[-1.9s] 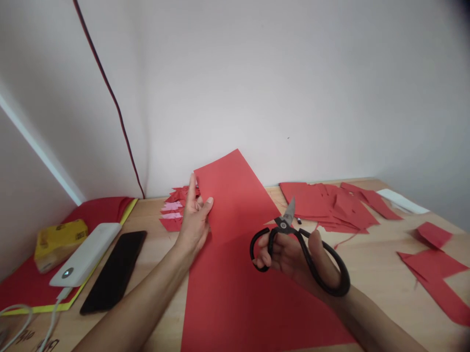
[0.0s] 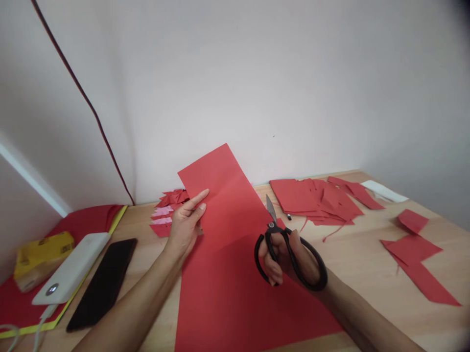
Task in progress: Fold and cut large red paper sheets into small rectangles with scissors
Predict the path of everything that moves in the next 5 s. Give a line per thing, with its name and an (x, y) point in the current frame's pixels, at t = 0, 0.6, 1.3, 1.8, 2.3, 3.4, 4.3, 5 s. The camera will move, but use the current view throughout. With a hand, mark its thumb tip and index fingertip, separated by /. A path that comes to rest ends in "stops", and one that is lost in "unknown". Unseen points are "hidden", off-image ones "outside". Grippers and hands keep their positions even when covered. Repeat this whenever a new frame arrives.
black-handled scissors: (285, 246) (287, 250) (288, 249) (292, 247) (288, 248) (292, 246) (300, 246) (295, 247)
left hand: (207, 205)/(206, 191) (208, 207)/(206, 194) (212, 209)/(210, 195) (211, 210)/(211, 195) (213, 211)/(212, 198) (211, 212)/(210, 198) (212, 215)/(210, 202) (209, 215)/(207, 202)

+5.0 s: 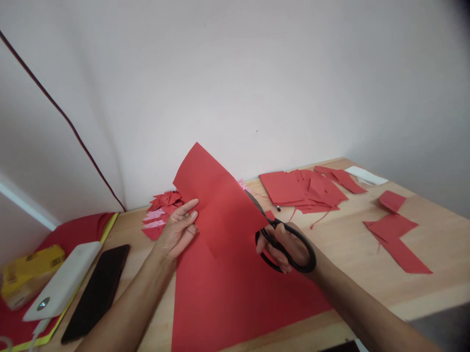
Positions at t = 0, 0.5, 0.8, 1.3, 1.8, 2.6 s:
black-handled scissors: (279, 237) (274, 238) (274, 239) (278, 239) (270, 233) (263, 184)
red paper sheet: (218, 200) (216, 201) (221, 211) (228, 227) (219, 222) (222, 186)
left hand: (197, 214)/(195, 201) (195, 213)/(195, 201) (196, 220)/(196, 206) (202, 234)/(200, 218) (198, 230)/(198, 214) (200, 193)/(198, 180)
right hand: (275, 223)/(256, 252) (274, 224)/(248, 253) (275, 226)/(258, 262) (275, 223)/(267, 268) (262, 220)/(273, 264) (260, 171)/(260, 211)

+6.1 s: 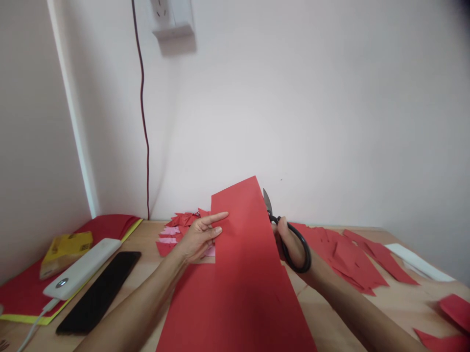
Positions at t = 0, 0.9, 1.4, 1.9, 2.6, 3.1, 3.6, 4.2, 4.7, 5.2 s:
black-handled scissors: hidden (283, 233) (288, 233) (286, 233) (290, 234) (290, 233) (287, 235) (290, 231) (300, 222) (275, 317)
red paper sheet: (244, 237) (244, 240) (246, 242) (247, 242) (249, 244) (249, 245) (248, 246) (246, 248) (243, 231) (214, 207)
left hand: (224, 230)/(226, 214) (228, 236)/(231, 221) (230, 239)/(234, 224) (231, 240)/(234, 224) (232, 241)/(236, 226) (232, 242)/(235, 226) (231, 242)/(235, 226) (233, 245)/(238, 230) (223, 234)/(226, 218) (200, 213)/(199, 194)

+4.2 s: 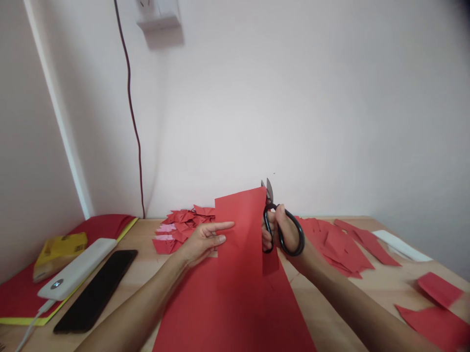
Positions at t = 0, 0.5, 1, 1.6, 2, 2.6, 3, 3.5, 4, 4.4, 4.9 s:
black-handled scissors: (277, 219) (287, 210) (270, 299) (282, 298) stops
red paper sheet: (241, 241) (237, 224) (207, 202) (230, 225) (249, 251) (242, 253) (233, 326) (226, 344) stops
red paper piece: hidden hidden (240, 206) hidden hidden (285, 224) (286, 217) (261, 234) (251, 243) (254, 240) (255, 253)
left hand: (228, 239)/(233, 224) (217, 228)/(221, 213) (194, 208)/(193, 190) (212, 223)/(216, 206) (231, 241)/(236, 225) (226, 243)/(233, 226) (223, 295)/(248, 275) (229, 239)/(235, 247) (232, 233)/(227, 240) (231, 236)/(226, 242) (228, 233)/(232, 229)
right hand: (282, 203)/(271, 237) (290, 194)/(271, 220) (270, 297)/(281, 303) (271, 246)/(271, 260) (273, 239)/(271, 245) (295, 217)/(299, 230) (309, 208)/(305, 213) (283, 222)/(285, 231) (269, 234)/(284, 251) (271, 233)/(276, 246) (274, 236)/(267, 231)

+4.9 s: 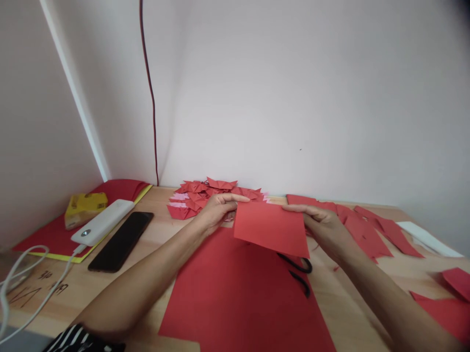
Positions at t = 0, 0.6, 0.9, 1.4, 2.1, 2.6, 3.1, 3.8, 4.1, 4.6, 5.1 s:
red paper piece: (271, 227) (279, 228) (280, 227) (278, 227) (283, 228) (281, 228) (281, 227) (277, 232) (276, 232) (273, 250) (282, 222)
left hand: (245, 205)/(249, 202) (246, 207)/(253, 201) (246, 207)/(255, 202) (243, 209)/(246, 207) (248, 210)/(251, 208) (250, 211)/(253, 208) (247, 210)/(249, 209) (246, 208)/(251, 209) (249, 212)/(249, 209) (256, 218)/(259, 214) (259, 217)/(255, 208)
right hand: (293, 213)/(284, 208) (298, 211)/(290, 210) (297, 211)/(291, 211) (295, 213)/(292, 213) (298, 212)/(293, 212) (299, 211)/(293, 211) (297, 213)/(294, 213) (301, 217)/(294, 217) (305, 207)/(292, 213) (281, 226)/(295, 243) (296, 208)/(292, 218)

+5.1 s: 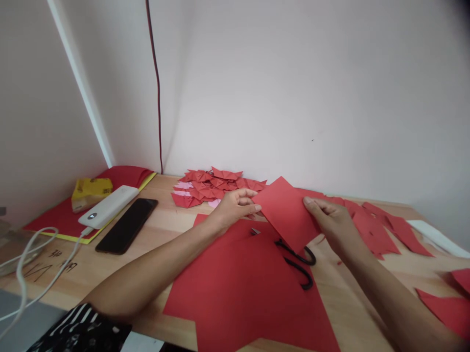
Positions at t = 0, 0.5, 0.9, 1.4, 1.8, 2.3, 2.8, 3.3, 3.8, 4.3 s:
red paper piece: (288, 213) (285, 222) (284, 220) (284, 220) (284, 219) (282, 218) (276, 212) (275, 211) (271, 206) (272, 206)
left hand: (264, 207)/(260, 199) (261, 207)/(259, 201) (266, 209)/(261, 212) (266, 204)/(261, 215) (271, 215)/(263, 224) (271, 214)/(264, 225) (265, 209)/(263, 219) (269, 215)/(266, 219) (264, 210)/(261, 216) (267, 213)/(265, 217)
right hand: (303, 200)/(298, 210) (295, 205)/(295, 222) (297, 202)/(303, 223) (300, 201)/(313, 223) (300, 202)/(317, 222) (301, 200)/(315, 222) (297, 203)/(309, 227) (299, 202)/(311, 226) (292, 203)/(302, 225) (291, 205)/(309, 227)

